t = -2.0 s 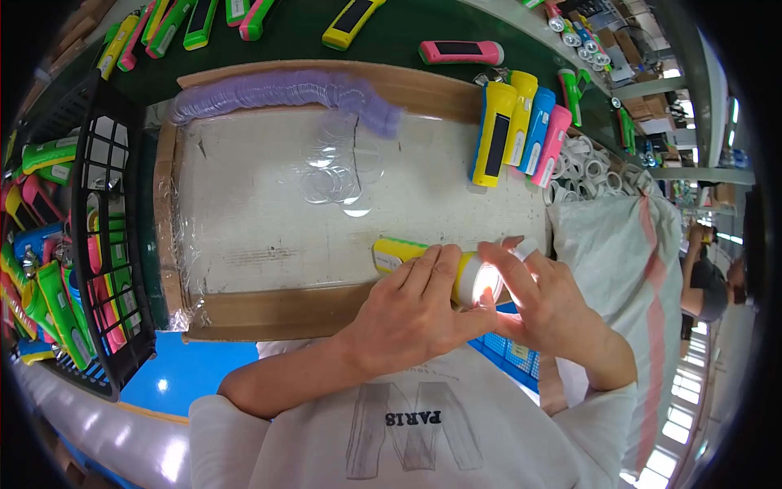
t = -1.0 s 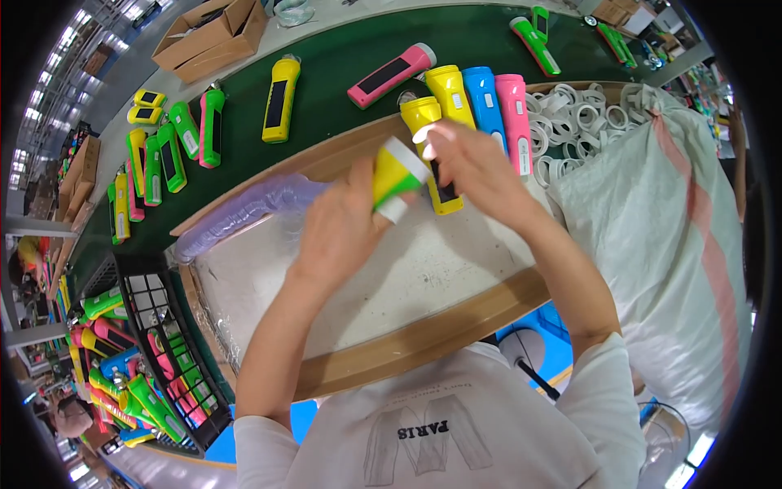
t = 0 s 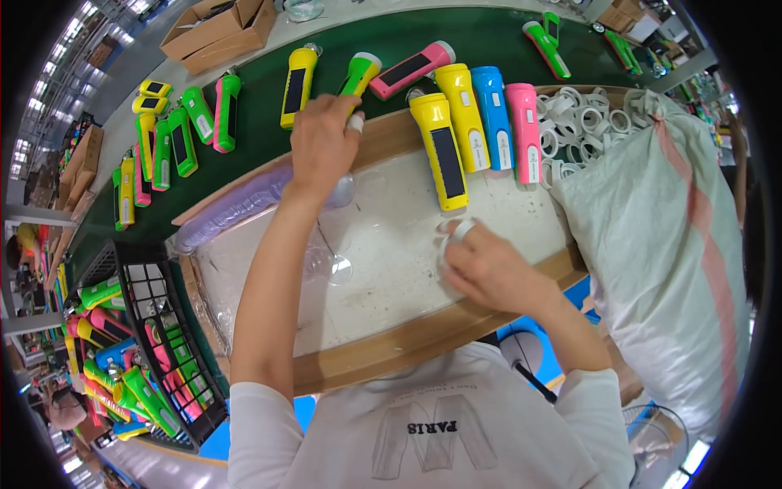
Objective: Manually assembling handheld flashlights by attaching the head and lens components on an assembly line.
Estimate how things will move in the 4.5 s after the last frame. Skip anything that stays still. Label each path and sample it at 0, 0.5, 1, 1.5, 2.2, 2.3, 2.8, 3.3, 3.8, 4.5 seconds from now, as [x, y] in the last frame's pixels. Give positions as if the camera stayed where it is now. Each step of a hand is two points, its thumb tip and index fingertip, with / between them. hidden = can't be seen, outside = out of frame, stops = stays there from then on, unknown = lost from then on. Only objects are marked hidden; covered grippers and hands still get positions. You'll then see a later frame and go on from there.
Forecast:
yellow and blue flashlight: [440, 150] [440, 150] [440, 150] [430, 139] [368, 279] [363, 287] [387, 300] [369, 286] [394, 286] [395, 282]
white plastic ring: [450, 248] [424, 255] [435, 249] [425, 266] [425, 266] [425, 266] [425, 266] [425, 266] hidden hidden
clear plastic lens: hidden hidden hidden hidden hidden hidden hidden [401, 209] [415, 268] [405, 273]
left hand: [355, 128]/[357, 106] [358, 93]/[344, 70] [378, 167]/[390, 151] [369, 183]/[371, 173] [325, 219]/[321, 221] [336, 224]/[332, 225] [371, 236]/[367, 228] [411, 282]/[364, 250] [445, 293]/[389, 246] [435, 299]/[393, 249]
right hand: [452, 272]/[462, 263] [415, 280]/[418, 268] [418, 277]/[427, 253] [424, 182]/[445, 136] [374, 299]/[374, 228] [371, 311]/[381, 223] [395, 251]/[394, 246] [433, 196]/[424, 194] [423, 242]/[424, 242] [414, 252]/[415, 254]

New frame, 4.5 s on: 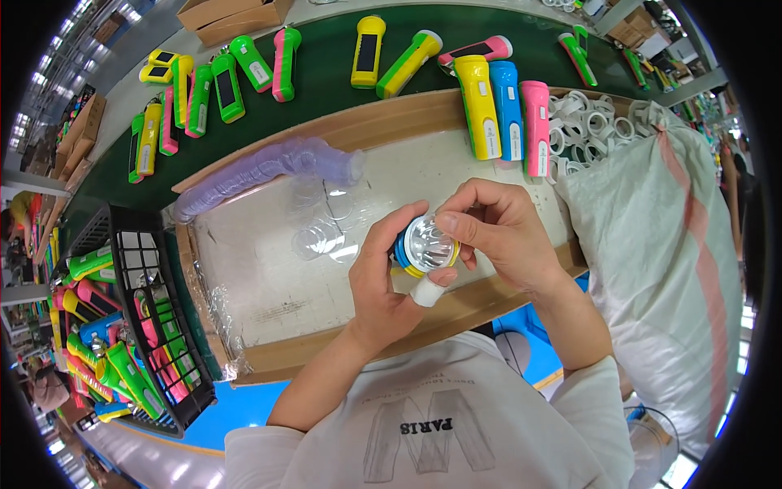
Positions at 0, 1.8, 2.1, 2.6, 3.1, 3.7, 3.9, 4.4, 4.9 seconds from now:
yellow and blue flashlight: [424, 247] [412, 251] [417, 254] [418, 252] [419, 258] [409, 267] [403, 272] [410, 269] [410, 270]
white plastic ring: hidden [437, 231] [433, 220] [433, 248] [438, 256] [440, 273] [437, 284] [452, 284] [455, 289]
clear plastic lens: [430, 242] [414, 248] [420, 252] [423, 249] [440, 257] [444, 277] hidden hidden hidden
left hand: [457, 272]/[420, 217] [419, 276]/[400, 222] [422, 276]/[410, 236] [424, 277]/[413, 233] [410, 280]/[408, 220] [435, 295]/[441, 277] [438, 298]/[447, 290] [448, 305]/[449, 303] [448, 300]/[454, 298]
right hand: [442, 220]/[440, 224] [443, 264]/[441, 237] [439, 248]/[443, 232] [441, 291]/[440, 236] [423, 303]/[443, 263] [434, 311]/[436, 244] [462, 312]/[417, 262] [470, 312]/[433, 270] [479, 306]/[443, 252]

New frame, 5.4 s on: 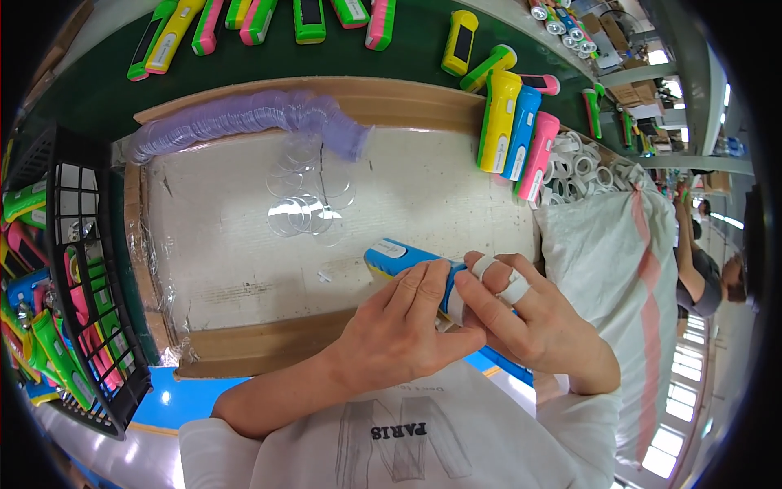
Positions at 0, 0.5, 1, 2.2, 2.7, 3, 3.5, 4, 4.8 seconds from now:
yellow and blue flashlight: [413, 270] [418, 264] [423, 263] [431, 252] [394, 187] [444, 253] [443, 260] [421, 184] [470, 203]
white plastic ring: [462, 297] [469, 280] [480, 273] [481, 247] [486, 233] [489, 223] [481, 225] [455, 144] [502, 138]
clear plastic lens: hidden hidden [493, 277] [495, 249] hidden hidden hidden hidden hidden
left hand: [449, 312]/[458, 313] [458, 307]/[467, 301] [459, 302]/[472, 294] [466, 278]/[495, 248] [395, 197]/[395, 176] [435, 258]/[432, 216] [444, 287]/[439, 227] [402, 205]/[398, 164] [467, 180]/[447, 167]
right hand: [479, 313]/[467, 267] [479, 319]/[483, 257] [477, 308]/[485, 248] [477, 281]/[495, 223] [450, 143]/[445, 143] [494, 200]/[488, 190] [492, 199]/[481, 198] [463, 116]/[452, 127] [498, 170]/[477, 161]

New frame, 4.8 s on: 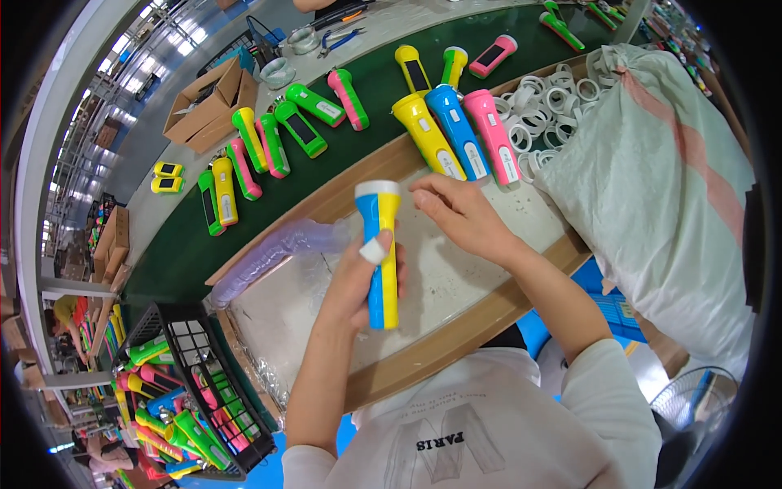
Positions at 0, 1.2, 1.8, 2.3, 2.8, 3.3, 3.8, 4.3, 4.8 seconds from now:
yellow and blue flashlight: [380, 254] [417, 72] stops
pink and green flashlight: [348, 99] [253, 155] [414, 218] [427, 225] [398, 273] [390, 262] [397, 279] [401, 285] [407, 285]
white plastic ring: [378, 189] [411, 49] stops
white plastic ring: hidden [525, 180] [414, 282] [455, 256] stops
clear plastic lens: hidden hidden hidden [345, 227] [321, 225] [321, 243] [320, 266] [367, 279] [395, 287]
left hand: [384, 233]/[394, 221] [288, 175]/[282, 161] [381, 236]/[381, 203] [347, 222]/[347, 218] [298, 221]/[308, 221] [347, 249]/[343, 243] [313, 260]/[319, 254] [383, 276]/[374, 266] [403, 303]/[390, 263]
right hand: [420, 200]/[411, 201] [532, 176]/[536, 166] [428, 271]/[427, 261] [414, 222]/[434, 179] [404, 298]/[377, 235] [379, 300]/[374, 240] [369, 319]/[370, 259] [381, 324]/[384, 265] [414, 303]/[404, 263]

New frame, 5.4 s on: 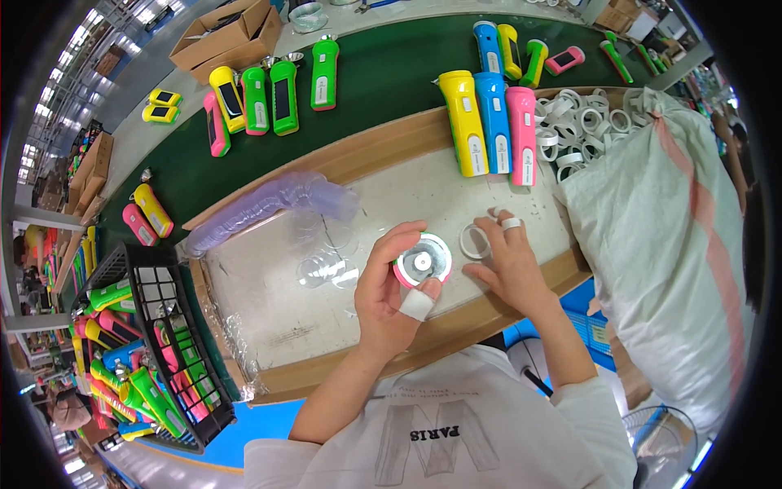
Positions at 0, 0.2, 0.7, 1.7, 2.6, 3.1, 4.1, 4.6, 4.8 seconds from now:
pink and green flashlight: [420, 262] [425, 265] [405, 266] [394, 277] [397, 272] [417, 259] [450, 161] [462, 50] [462, 50]
pink and green flashlight: [324, 75] [324, 75] [324, 75] [324, 75] [324, 75] [324, 75] [324, 75] [361, 52] [360, 62]
white plastic ring: [477, 241] [475, 230] [433, 253] [442, 272] [446, 268] [458, 249] [461, 73] [457, 29] [457, 29]
clear plastic lens: [423, 259] [426, 262] [432, 256] [473, 270] [477, 267] [479, 246] hidden hidden hidden
left hand: [436, 284]/[415, 235] [439, 286]/[420, 234] [435, 279]/[413, 227] [465, 295]/[471, 285] [468, 298]/[475, 277] [460, 273]/[473, 253] [454, 184]/[434, 153] [376, 86]/[376, 71] [363, 83]/[362, 63]
right hand: [468, 266]/[477, 222] [480, 259]/[480, 215] [450, 291]/[441, 237] [473, 299]/[444, 250] [482, 310]/[467, 251] [474, 276]/[472, 218] [457, 121]/[461, 127] [561, 165]/[567, 157] [558, 164]/[565, 154]

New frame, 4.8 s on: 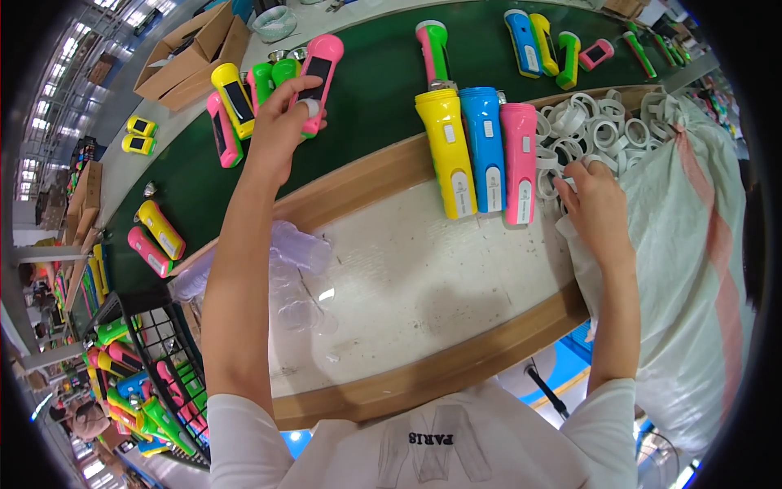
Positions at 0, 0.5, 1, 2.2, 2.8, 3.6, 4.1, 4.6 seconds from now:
pink and green flashlight: [315, 83] [383, 295] [402, 307] [285, 425] [294, 412] [270, 395] [358, 342] [354, 337]
clear plastic lens: hidden hidden hidden hidden hidden hidden [404, 224] [391, 243]
left hand: [318, 111]/[318, 84] [402, 333]/[378, 284] [402, 347]/[380, 296] [286, 462]/[255, 408] [296, 449]/[265, 391] [241, 430]/[228, 374] [360, 379]/[325, 333] [361, 372]/[319, 326]
right hand: [557, 191]/[566, 178] [375, 272]/[352, 249] [386, 335]/[365, 313] [288, 316]/[272, 295] [401, 268]/[378, 268] [340, 270]/[320, 255] [405, 241]/[406, 219] [400, 270]/[400, 245]

